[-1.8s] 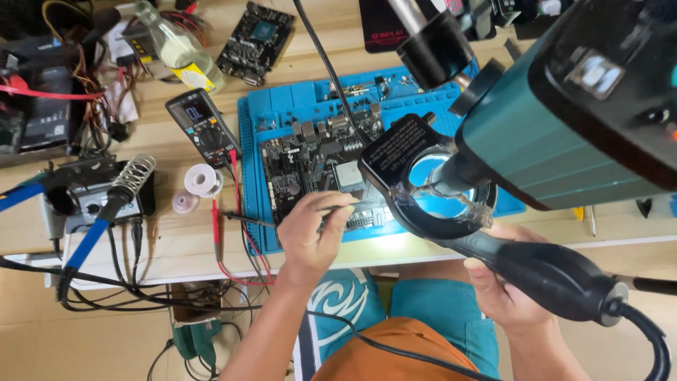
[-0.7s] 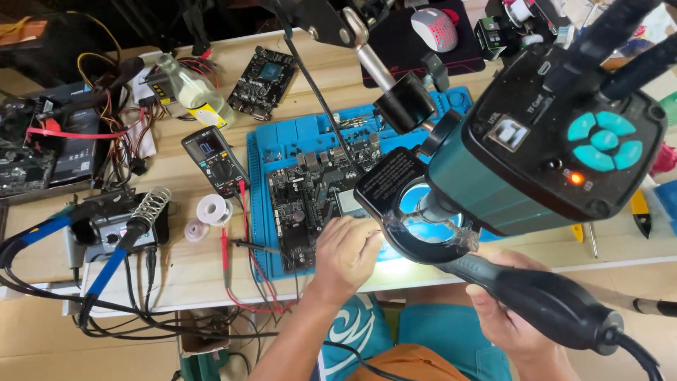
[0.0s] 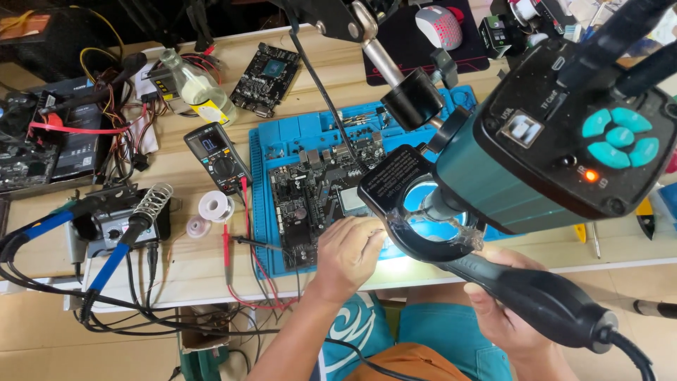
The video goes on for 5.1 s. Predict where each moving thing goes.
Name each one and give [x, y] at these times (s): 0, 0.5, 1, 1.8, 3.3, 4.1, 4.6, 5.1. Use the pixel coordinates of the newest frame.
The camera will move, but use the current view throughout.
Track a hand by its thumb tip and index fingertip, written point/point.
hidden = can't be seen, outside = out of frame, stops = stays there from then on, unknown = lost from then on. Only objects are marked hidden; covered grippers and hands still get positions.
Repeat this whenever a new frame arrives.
black hot air gun: [509, 289] [507, 289] [507, 290] [534, 304] [532, 278] stops
right hand: [472, 292]/[488, 255] [471, 293]/[489, 257] [471, 292]/[486, 257] [494, 296]/[494, 254] [499, 267]/[533, 250] [493, 257]/[526, 244] [494, 260]/[529, 246] [493, 263]/[530, 247]

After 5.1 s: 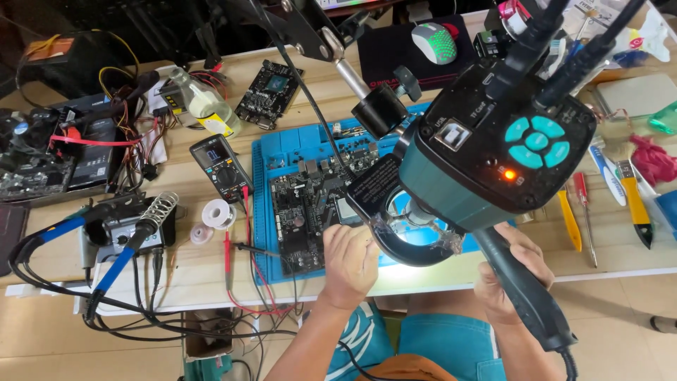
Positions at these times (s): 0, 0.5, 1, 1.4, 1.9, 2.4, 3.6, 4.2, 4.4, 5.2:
black hot air gun: [515, 280] [515, 281] [513, 280] [513, 280] [513, 281] [512, 281] [495, 327] [492, 325] [493, 325] [487, 319]
right hand: [480, 268]/[517, 252] [481, 267]/[516, 252] [480, 267]/[514, 253] [480, 267]/[514, 253] [482, 267]/[514, 253] [480, 267]/[513, 253] [493, 350]/[511, 313] [480, 344]/[503, 310] [479, 341]/[504, 307] [461, 328]/[481, 295]

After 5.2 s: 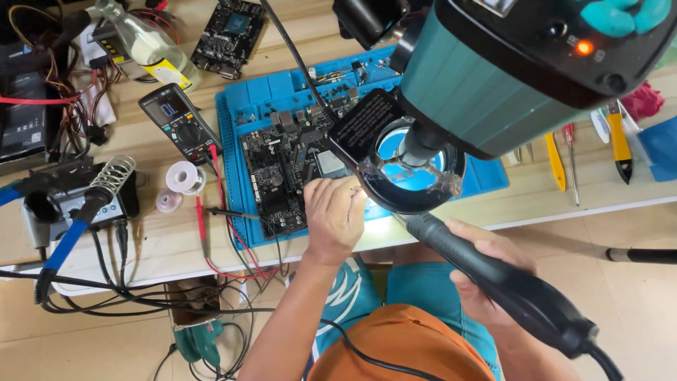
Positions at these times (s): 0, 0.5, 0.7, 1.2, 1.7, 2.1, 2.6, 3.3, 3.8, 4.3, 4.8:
black hot air gun: [482, 269] [479, 254] [481, 254] [475, 252] [476, 251] stops
right hand: [454, 280]/[476, 245] [446, 260]/[459, 223] [449, 259]/[463, 223] [444, 257]/[455, 219] [444, 253]/[445, 218] [442, 252]/[437, 218] [444, 252]/[451, 218] [441, 252]/[439, 219] stops

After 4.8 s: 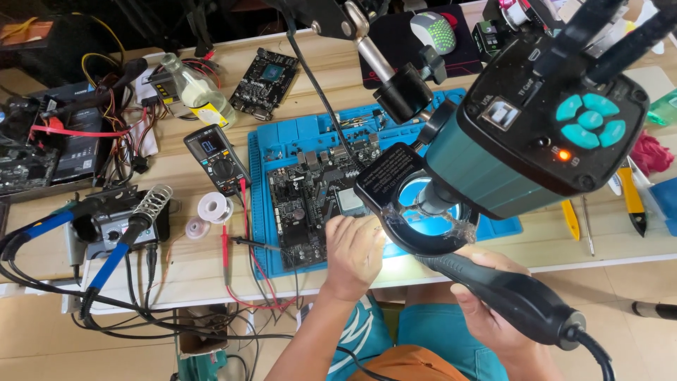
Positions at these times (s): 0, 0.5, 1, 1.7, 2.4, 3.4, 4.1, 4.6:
right hand: [456, 289]/[458, 259] [461, 290]/[476, 256] [456, 288]/[470, 253] [453, 283]/[452, 266] [455, 283]/[458, 261] [461, 285]/[462, 255] [462, 286]/[466, 254] [463, 285]/[472, 252]

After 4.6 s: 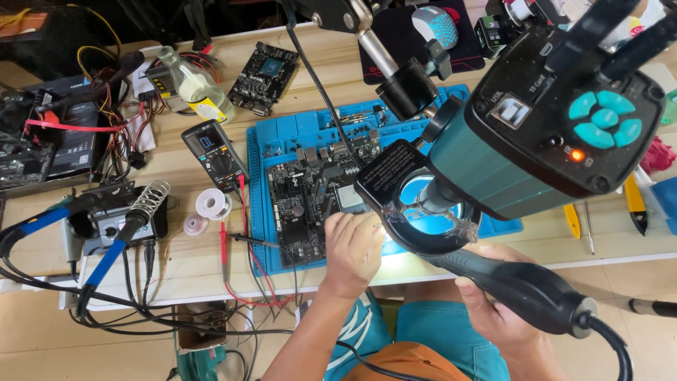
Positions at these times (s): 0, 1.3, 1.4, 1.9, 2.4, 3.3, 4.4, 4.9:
right hand: [464, 283]/[473, 250] [460, 284]/[469, 254] [461, 284]/[471, 254] [462, 284]/[465, 265] [462, 281]/[474, 275] [459, 279]/[466, 272] [461, 281]/[466, 256] [463, 280]/[467, 260]

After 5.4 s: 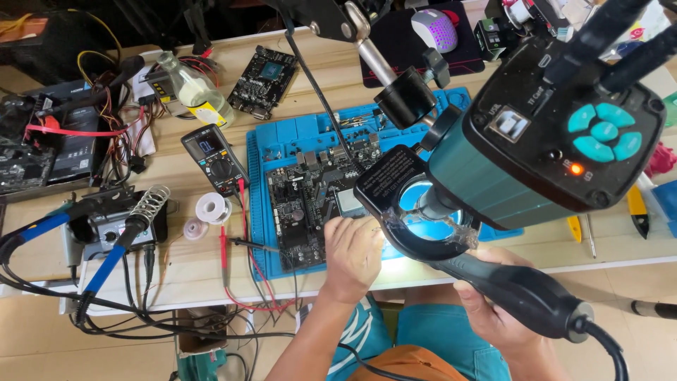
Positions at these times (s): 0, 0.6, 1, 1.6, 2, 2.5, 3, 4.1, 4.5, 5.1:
right hand: [463, 286]/[467, 268] [462, 286]/[466, 265] [463, 289]/[468, 259] [465, 289]/[470, 265] [466, 290]/[480, 258] [464, 288]/[470, 266] [469, 289]/[486, 255] [465, 287]/[469, 260] [462, 288]/[468, 263] [466, 290]/[472, 258]

